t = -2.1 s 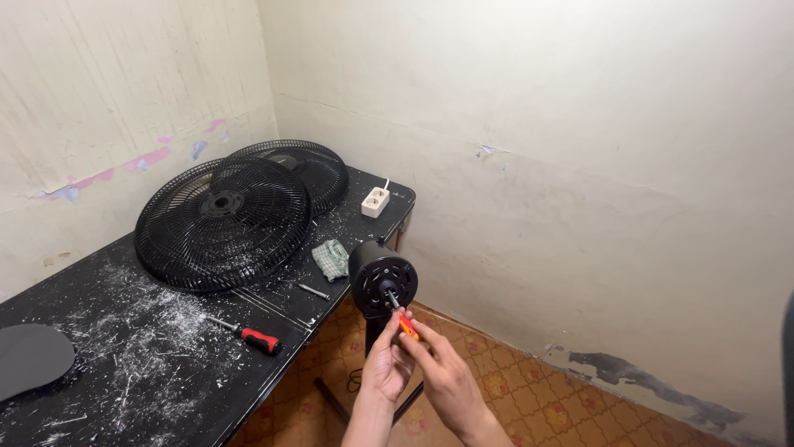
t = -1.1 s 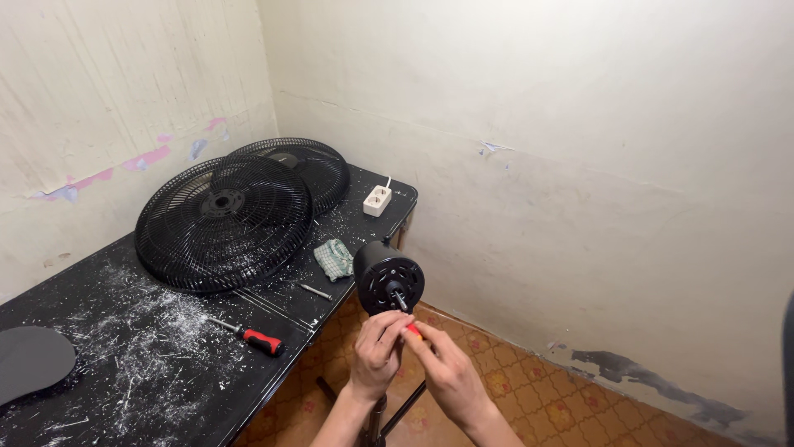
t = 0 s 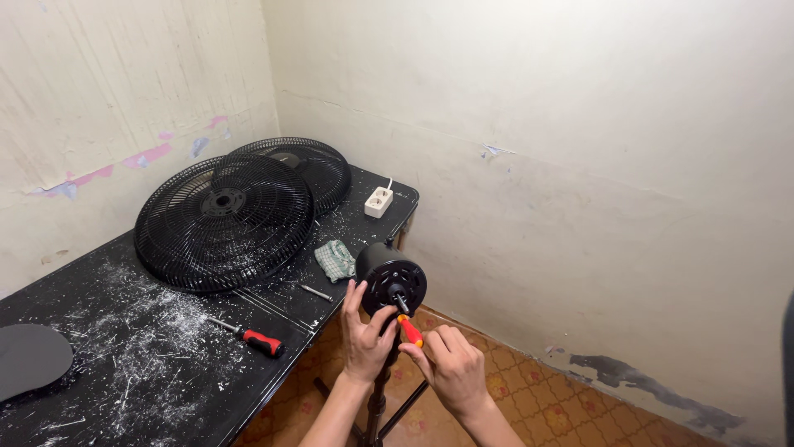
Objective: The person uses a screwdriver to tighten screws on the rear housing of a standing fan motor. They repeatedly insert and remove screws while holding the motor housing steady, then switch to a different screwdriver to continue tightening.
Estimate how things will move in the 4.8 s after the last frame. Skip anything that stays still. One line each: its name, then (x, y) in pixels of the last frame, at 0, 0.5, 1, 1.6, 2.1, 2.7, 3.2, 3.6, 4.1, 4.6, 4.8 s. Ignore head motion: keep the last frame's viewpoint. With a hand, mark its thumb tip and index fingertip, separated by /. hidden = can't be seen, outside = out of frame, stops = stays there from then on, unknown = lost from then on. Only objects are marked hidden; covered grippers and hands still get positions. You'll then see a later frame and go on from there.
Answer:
red and yellow screwdriver: (409, 330) (410, 324) (411, 327) (425, 311) (438, 292) (435, 288) (434, 288) (434, 290) (437, 294) stops
black standing fan with bare motor housing: (392, 284) (393, 283) (393, 283) (403, 266) (407, 256) (405, 258) stops
left hand: (395, 318)/(393, 307) (397, 315)/(396, 305) (399, 310)/(395, 303) (412, 296)/(406, 287) (424, 280)/(413, 275) (419, 285)/(411, 279) (418, 285)/(413, 279) (408, 300)/(392, 293) (426, 293)/(437, 283) (418, 293)/(434, 283) (424, 295)/(431, 282)
right hand: (402, 348)/(428, 346) (431, 358)/(412, 332) (410, 348)/(428, 331) (419, 322)/(444, 327) (440, 299)/(459, 308) (449, 302)/(448, 285) (447, 309)/(451, 284) (446, 302)/(452, 290) (441, 302)/(457, 303) (449, 317)/(447, 298) (446, 314)/(459, 316)

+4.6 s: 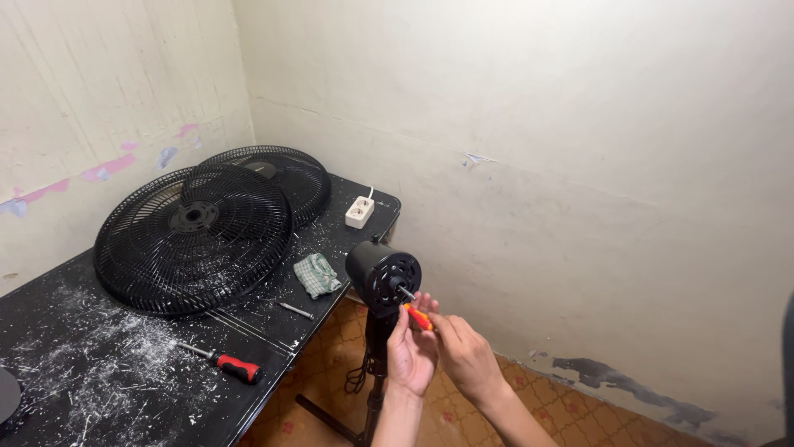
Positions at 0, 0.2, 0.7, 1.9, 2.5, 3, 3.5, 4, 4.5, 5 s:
red and yellow screwdriver: (419, 318) (421, 315) (417, 316) (409, 306) hidden hidden hidden hidden hidden (450, 324)
left hand: (400, 310)/(416, 298) (407, 312)/(413, 298) (404, 308)/(410, 302) (362, 328)/(364, 322) (405, 264)/(406, 254) (407, 267)/(410, 257) (405, 269)/(407, 258) (404, 271)/(407, 259) (406, 273)/(411, 260) (348, 315)/(337, 289)
right hand: (434, 335)/(431, 315) (430, 331)/(443, 332) (443, 339)/(428, 314) (431, 330)/(421, 300) (425, 323)/(423, 304) (414, 317)/(427, 320) (436, 328)/(430, 310) (433, 325)/(435, 318) (432, 332)/(431, 320) (450, 334)/(458, 327)

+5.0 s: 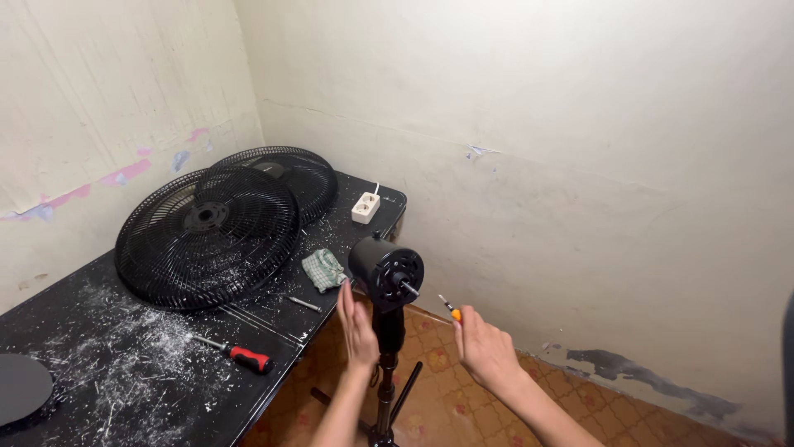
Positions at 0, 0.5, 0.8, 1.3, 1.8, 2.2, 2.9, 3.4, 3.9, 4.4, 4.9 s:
red and yellow screwdriver: (455, 314) (481, 351) (477, 354) (449, 358) (429, 352) (409, 380) (238, 392) (217, 399) stops
black standing fan with bare motor housing: (388, 276) (387, 277) (388, 283) (386, 298) (386, 303) (392, 307) stops
left hand: (356, 307)/(345, 283) (404, 311)/(375, 300) (404, 318)/(384, 305) (402, 337)/(383, 317) (388, 354)/(362, 321) (286, 387)/(287, 374) outside outside outside outside outside
right hand: (455, 324)/(464, 317) (477, 359)/(489, 347) (472, 359)/(484, 350) (444, 365)/(456, 352) (425, 358)/(428, 345) (399, 385)/(399, 373) (243, 402)/(242, 381) (218, 410)/(220, 386) outside outside outside

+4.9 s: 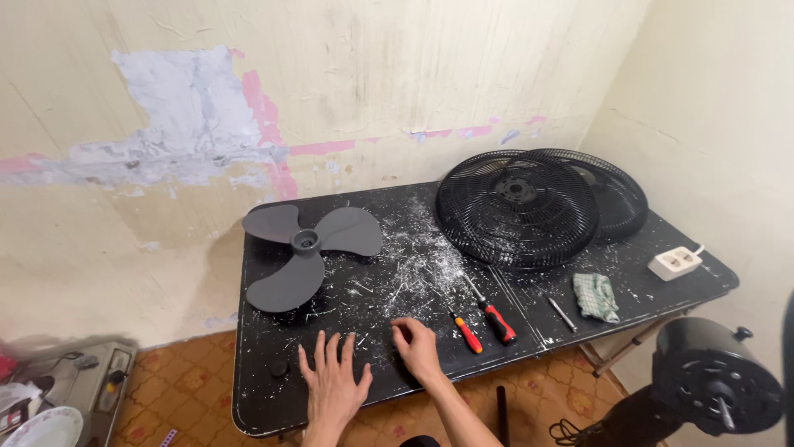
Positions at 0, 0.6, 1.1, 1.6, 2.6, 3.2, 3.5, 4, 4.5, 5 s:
red and yellow screwdriver: (466, 333) (466, 333) (466, 333) (466, 333) (466, 333) (466, 333) (466, 333) (466, 333) (463, 328) (518, 339)
small silver screw: hidden (467, 361) (569, 394) outside outside (649, 433) (577, 397) (454, 357) (410, 348) (442, 354)
left hand: (367, 366)/(348, 333) (362, 358)/(347, 336) (493, 352)/(482, 330) (618, 392)/(684, 397) (657, 394)/(758, 412) (610, 367)/(696, 375) (541, 340)/(610, 335) (416, 318)/(472, 296) (370, 316)/(419, 291) (409, 318)/(456, 298)
right hand: (396, 329)/(396, 325) (470, 365)/(468, 355) (575, 403)/(571, 389) outside outside outside (605, 435)/(594, 418) (501, 340)/(496, 332) (459, 334)/(464, 322) (515, 343)/(514, 329)

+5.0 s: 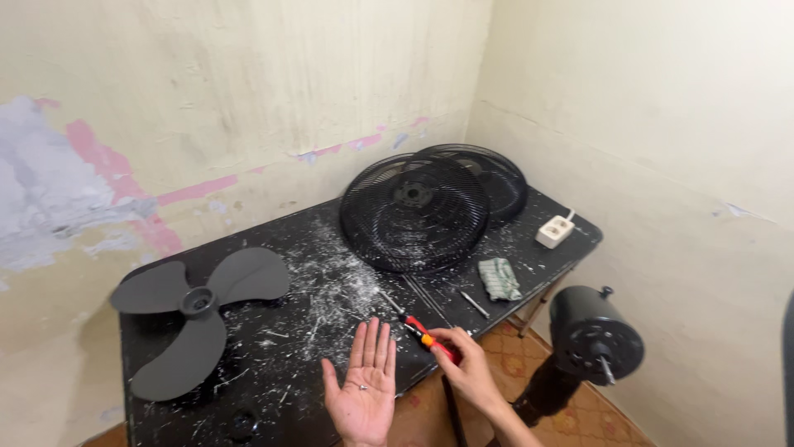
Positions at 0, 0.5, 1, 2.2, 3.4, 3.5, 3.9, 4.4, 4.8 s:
red and yellow screwdriver: (435, 345) (544, 371) (584, 418) outside outside outside outside outside outside
small silver screw: (361, 386) (470, 418) outside outside outside outside outside outside (609, 435)
left hand: (322, 358)/(365, 324) (451, 366)/(503, 362) (531, 409)/outside (575, 436)/outside (581, 414)/(625, 421) (580, 410)/(625, 419) (577, 411)/(611, 415) (577, 421)/(609, 424) (605, 438)/(621, 444)
right hand: (435, 349)/(432, 335) (549, 358)/(542, 358) (567, 392)/(562, 376) (598, 433)/(600, 419) outside outside outside outside outside

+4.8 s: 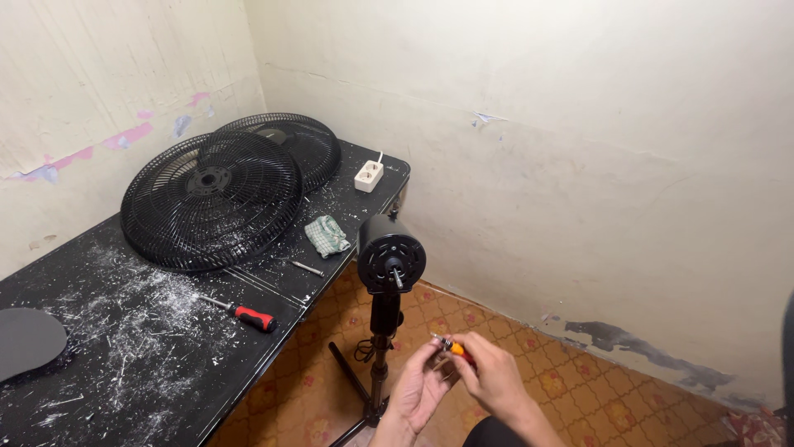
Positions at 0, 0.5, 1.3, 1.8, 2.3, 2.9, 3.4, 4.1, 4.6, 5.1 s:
red and yellow screwdriver: (459, 350) (471, 354) (477, 341) (497, 356) (502, 365) (501, 373) (482, 361) (452, 327) (438, 315) (430, 305)
small silver screw: (434, 337) (440, 345) (446, 310) (462, 322) (472, 328) (468, 330) (459, 329) (429, 293) (417, 274) hidden
left hand: (432, 340)/(444, 339) (457, 357)/(458, 352) (436, 305)/(441, 304) (454, 317)/(459, 316) (465, 323)/(473, 321) (460, 331)/(473, 328) (451, 326)/(458, 326) (421, 292)/(431, 288) (414, 281)/(421, 276) (407, 273)/(418, 272)
right hand: (454, 357)/(453, 339) (469, 360)/(467, 344) (474, 349)/(478, 329) (496, 356)/(498, 342) (501, 372)/(509, 359) (503, 385)/(511, 374) (492, 371)/(488, 362) (453, 345)/(460, 327) (439, 330)/(446, 314) (428, 318)/(438, 298)

